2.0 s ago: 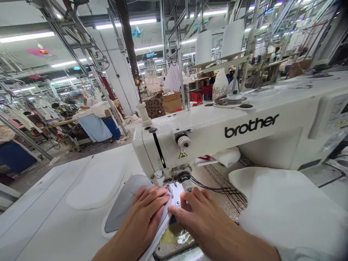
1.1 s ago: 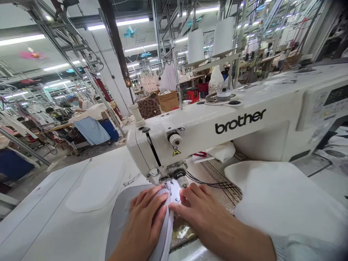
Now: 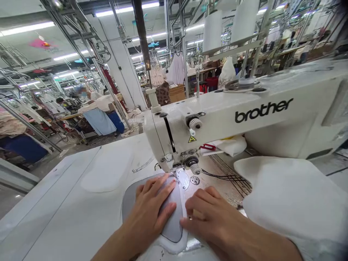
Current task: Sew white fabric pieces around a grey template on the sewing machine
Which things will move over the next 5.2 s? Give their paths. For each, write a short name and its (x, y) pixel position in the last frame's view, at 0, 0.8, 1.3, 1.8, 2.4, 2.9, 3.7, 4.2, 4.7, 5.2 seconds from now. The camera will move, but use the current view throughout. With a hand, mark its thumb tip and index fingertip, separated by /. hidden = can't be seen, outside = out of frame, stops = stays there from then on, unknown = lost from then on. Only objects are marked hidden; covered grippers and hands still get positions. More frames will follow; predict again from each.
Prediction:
grey template: (151, 208) (151, 200) (149, 196) (148, 194) (145, 193) (142, 195) (141, 200) (143, 202) (152, 208) (158, 208)
white fabric piece: (153, 212) (154, 203) (151, 199) (150, 196) (146, 195) (144, 198) (142, 201) (145, 203) (154, 208) (159, 208)
left hand: (171, 202)/(176, 185) (170, 192)/(174, 181) (167, 183)/(170, 178) (171, 195)/(177, 191) (171, 190)/(178, 188) (169, 188)/(176, 185) (165, 190)/(176, 186) (162, 190)/(177, 185) (164, 195)/(176, 184) (164, 195)/(177, 182)
right hand: (193, 218)/(187, 227) (190, 207)/(187, 214) (192, 196)/(184, 200) (191, 202)/(186, 208) (190, 199)/(184, 202) (194, 192)/(180, 190) (198, 194)/(186, 194) (197, 195)/(189, 197) (191, 195)/(191, 201) (188, 222)/(187, 216)

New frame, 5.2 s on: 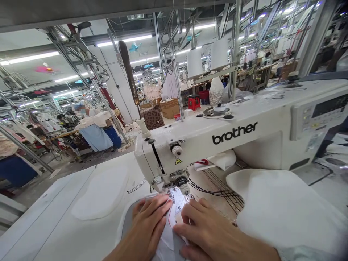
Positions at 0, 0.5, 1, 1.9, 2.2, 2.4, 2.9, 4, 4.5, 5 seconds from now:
grey template: (154, 234) (159, 235) (163, 235) (165, 235) (164, 234) (164, 231) (158, 227) (155, 212) (153, 207) (151, 200)
white fabric piece: (155, 234) (161, 235) (164, 235) (165, 236) (164, 234) (164, 232) (159, 228) (155, 215) (152, 209) (151, 203)
left hand: (160, 218)/(173, 202) (166, 219)/(173, 203) (166, 221)/(170, 203) (166, 211)/(169, 198) (166, 210)/(169, 198) (167, 209)/(169, 198) (166, 205)/(169, 199) (165, 206)/(169, 197) (167, 209)/(169, 198) (167, 205)/(162, 209)
right hand: (184, 248)/(183, 241) (188, 226)/(189, 234) (194, 222)/(189, 235) (197, 209)/(188, 222) (194, 211)/(187, 222) (194, 213)/(186, 221) (195, 218)/(184, 221) (187, 226)/(179, 227) (188, 230)/(174, 222) (187, 229)/(175, 216)

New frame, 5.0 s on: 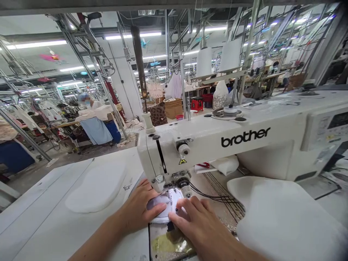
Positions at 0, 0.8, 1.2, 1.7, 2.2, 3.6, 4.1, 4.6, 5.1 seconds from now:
grey template: (148, 198) (144, 194) (143, 192) (138, 196) (137, 197) (133, 213) (132, 214) (128, 228) (130, 234)
white fabric piece: (148, 201) (144, 196) (144, 195) (140, 197) (139, 199) (135, 215) (134, 217) (131, 228) (133, 233)
left hand: (164, 205)/(158, 208) (163, 202)/(169, 204) (160, 204)/(171, 209) (158, 206)/(170, 207) (159, 206)/(170, 205) (162, 212)/(172, 205) (160, 215)/(171, 206) (163, 218)/(172, 203) (162, 215)/(170, 204)
right hand: (183, 232)/(172, 217) (186, 220)/(171, 213) (183, 220)/(172, 217) (184, 215)/(174, 213) (189, 213)/(176, 210) (187, 216)/(175, 214) (186, 217)/(177, 217) stops

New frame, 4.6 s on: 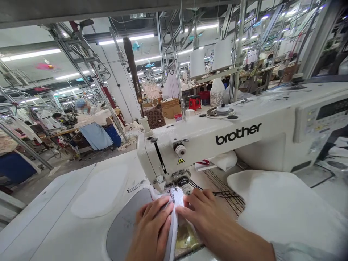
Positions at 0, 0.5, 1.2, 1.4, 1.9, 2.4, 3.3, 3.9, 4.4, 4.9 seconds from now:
grey template: (134, 228) (136, 234) (140, 236) (143, 237) (144, 239) (143, 238) (151, 235) (143, 234) (51, 251) (51, 251)
white fabric piece: (137, 229) (139, 234) (143, 237) (145, 239) (145, 242) (145, 243) (148, 248) (146, 248) (150, 240) (150, 229)
left hand: (167, 217)/(176, 202) (166, 215)/(173, 203) (168, 212)/(171, 199) (168, 211)/(170, 198) (172, 228)/(173, 204) (174, 231)/(174, 206) (142, 219)/(139, 207) (119, 215)/(119, 207) (140, 249)/(143, 226) (169, 229)/(175, 216)
right hand: (188, 214)/(181, 215) (190, 214)/(183, 216) (189, 214)/(179, 214) (190, 216)/(180, 221) outside outside outside outside outside (182, 245)/(186, 258)

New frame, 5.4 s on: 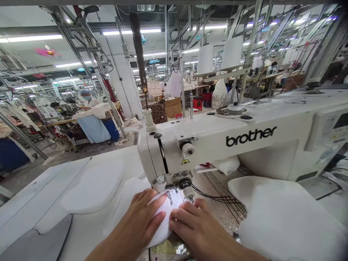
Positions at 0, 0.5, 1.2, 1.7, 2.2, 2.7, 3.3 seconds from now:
white fabric piece: (140, 216) (139, 217) (137, 225) (135, 224) (135, 230) (137, 237) (145, 227)
left hand: (162, 212)/(169, 199) (165, 223)/(176, 220) (165, 219)/(177, 213) (165, 216)/(175, 212) (162, 219)/(172, 207) (162, 233)/(171, 215) (163, 215)/(168, 200)
right hand: (177, 229)/(174, 230) (182, 220)/(178, 222) (187, 209)/(178, 213) (185, 210)/(179, 214) (184, 219)/(180, 220) (183, 240)/(184, 250) (186, 221)/(182, 226)

